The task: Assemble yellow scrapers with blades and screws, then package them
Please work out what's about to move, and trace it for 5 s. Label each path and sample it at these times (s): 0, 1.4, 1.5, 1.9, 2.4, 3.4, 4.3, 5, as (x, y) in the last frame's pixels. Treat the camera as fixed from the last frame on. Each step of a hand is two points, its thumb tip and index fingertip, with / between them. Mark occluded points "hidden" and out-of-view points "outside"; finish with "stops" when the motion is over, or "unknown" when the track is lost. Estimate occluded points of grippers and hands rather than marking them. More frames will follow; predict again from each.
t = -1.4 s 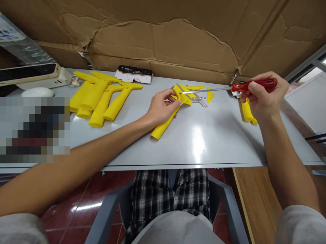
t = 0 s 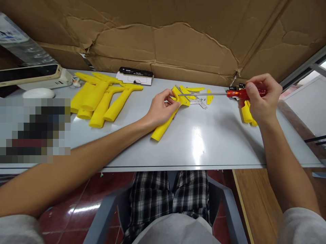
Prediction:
right hand: (245, 85)/(248, 85) (252, 77)/(252, 85) (251, 77)/(251, 86) (254, 77)/(253, 85) (253, 78)/(252, 86) (236, 98)/(248, 84) (247, 80)/(248, 91) (252, 77)/(250, 91)

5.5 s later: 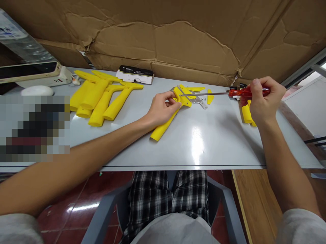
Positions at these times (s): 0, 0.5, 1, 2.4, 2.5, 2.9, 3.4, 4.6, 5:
right hand: (253, 78)/(250, 91) (238, 93)/(249, 84) (238, 89)/(246, 89) (238, 95)/(253, 83) (243, 91)/(252, 84) (243, 92)/(257, 80) (243, 90)/(252, 85) (241, 90)/(247, 84) (242, 92)/(254, 82)

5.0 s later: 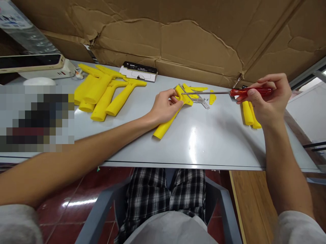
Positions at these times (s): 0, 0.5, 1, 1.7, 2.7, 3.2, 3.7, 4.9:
right hand: (246, 94)/(258, 85) (246, 94)/(259, 86) (245, 95)/(256, 88) (251, 90)/(253, 91) (246, 99)/(259, 89) (251, 98)/(256, 88) (245, 96)/(254, 87) (239, 101)/(247, 96)

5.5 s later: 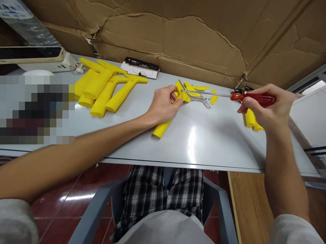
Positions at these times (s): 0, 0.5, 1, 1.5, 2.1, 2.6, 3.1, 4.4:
red-handled screwdriver: (236, 97) (240, 88) (225, 99) (219, 103) stops
yellow scraper: (172, 115) (176, 109) (178, 105) (184, 98) (193, 108) (194, 108) (196, 106) (197, 105)
left hand: (182, 102)/(181, 98) (189, 99)/(186, 94) (190, 94)/(189, 90) (187, 85)/(181, 79) (190, 98)/(189, 83) (192, 98)/(186, 84) (188, 96)/(181, 86) (186, 92)/(178, 89)
right hand: (240, 100)/(248, 98) (246, 88)/(250, 90) (226, 103)/(230, 100) (200, 104)/(202, 102) (182, 115)/(189, 108) (182, 115)/(186, 108) (194, 105)/(191, 104) (195, 103)/(193, 103)

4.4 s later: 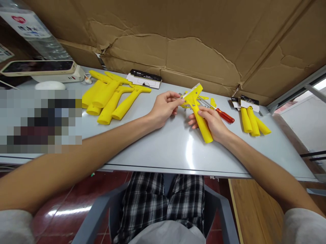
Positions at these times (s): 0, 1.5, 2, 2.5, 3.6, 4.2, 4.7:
yellow scraper: (198, 113) (192, 121) (192, 121) (192, 121) (192, 121) (200, 113) (203, 110)
black and white packaging card: (144, 79) (144, 79) (150, 80) (155, 81) (155, 76) (183, 84) (190, 110)
left hand: (187, 101)/(180, 98) (153, 88)/(142, 75) unknown
right hand: (195, 111)/(194, 111) (190, 118)/(191, 120) (190, 117)/(190, 120) (190, 117)/(189, 120) (189, 120)/(190, 122) (200, 107)/(199, 110) (201, 105)/(199, 109)

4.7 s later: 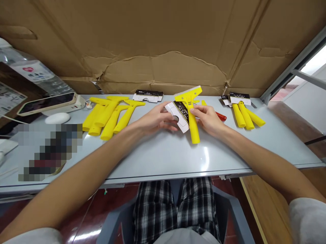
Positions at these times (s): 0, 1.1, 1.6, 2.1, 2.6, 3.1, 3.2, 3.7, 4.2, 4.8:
yellow scraper: (192, 114) (193, 113) (195, 110) (201, 101) (200, 101) (203, 97) (203, 97) (200, 98) (191, 106) (192, 105)
black and white packaging card: (178, 116) (177, 111) (179, 119) (184, 119) (184, 118) (182, 110) stops
left hand: (179, 118)/(180, 108) (174, 110)/(172, 108) (177, 123)/(180, 122) (183, 123)/(182, 122) (185, 118)/(185, 116) (181, 109)/(182, 112) stops
right hand: (188, 109)/(188, 113) (189, 108)/(190, 110) (193, 102)/(195, 106) (201, 93)/(205, 99) (196, 97)/(200, 100) (200, 94)/(202, 97) (200, 94)/(202, 97) (199, 96)/(200, 97) (189, 108)/(189, 109) (185, 115)/(187, 113)

